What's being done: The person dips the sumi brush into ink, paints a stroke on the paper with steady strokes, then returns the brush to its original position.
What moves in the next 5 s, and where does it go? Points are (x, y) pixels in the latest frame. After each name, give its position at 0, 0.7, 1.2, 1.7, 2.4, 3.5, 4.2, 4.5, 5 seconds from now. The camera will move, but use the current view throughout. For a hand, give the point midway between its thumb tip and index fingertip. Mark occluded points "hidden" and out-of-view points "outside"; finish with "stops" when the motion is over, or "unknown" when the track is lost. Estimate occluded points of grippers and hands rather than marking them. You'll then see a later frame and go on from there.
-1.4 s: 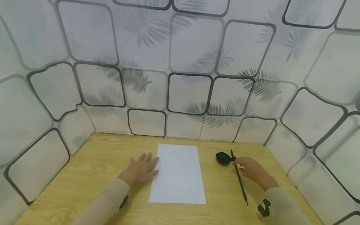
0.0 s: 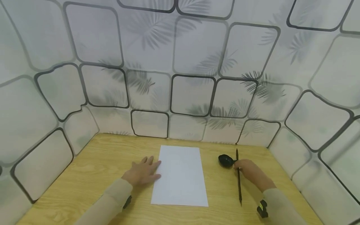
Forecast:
black sumi brush: (239, 177) (234, 156) (233, 144) (229, 137) (239, 139) (242, 140) stops
right hand: (236, 169) (230, 155) (229, 150) (228, 145) (233, 146) stops

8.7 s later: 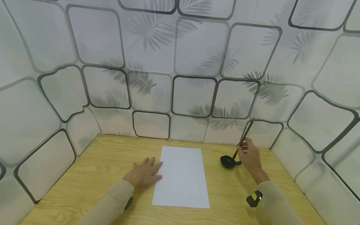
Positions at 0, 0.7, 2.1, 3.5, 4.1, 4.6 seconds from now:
black sumi brush: (242, 140) (243, 142) (247, 139) (203, 143) (191, 143) (184, 145)
right hand: (239, 143) (240, 145) (243, 141) (200, 143) (188, 145) (182, 146)

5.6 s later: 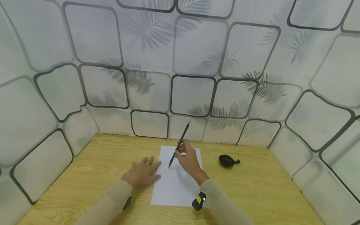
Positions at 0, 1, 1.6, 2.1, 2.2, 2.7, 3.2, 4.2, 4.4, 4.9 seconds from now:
black sumi brush: (179, 145) (178, 147) (179, 147) (180, 146) (180, 146) (182, 146) (184, 146) (189, 146) stops
right hand: (176, 147) (176, 150) (176, 150) (177, 149) (178, 149) (179, 150) (181, 149) (186, 149) stops

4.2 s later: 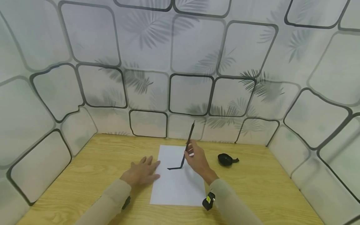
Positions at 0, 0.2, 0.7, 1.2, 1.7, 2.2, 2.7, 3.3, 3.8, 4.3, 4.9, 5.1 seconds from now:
black sumi brush: (187, 145) (188, 145) (190, 144) (191, 144) (191, 145) (192, 144) (199, 141) (215, 136) (229, 135) (235, 142) (240, 158) (241, 162)
right hand: (185, 148) (186, 148) (188, 148) (189, 148) (188, 148) (190, 147) (196, 143) (211, 140) (226, 139) (231, 147) (236, 155) (238, 160)

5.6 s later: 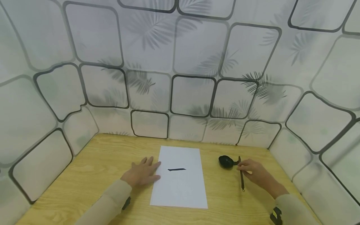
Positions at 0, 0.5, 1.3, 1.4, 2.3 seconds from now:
black sumi brush: (241, 173) (241, 176) (242, 181) (243, 181) (245, 183)

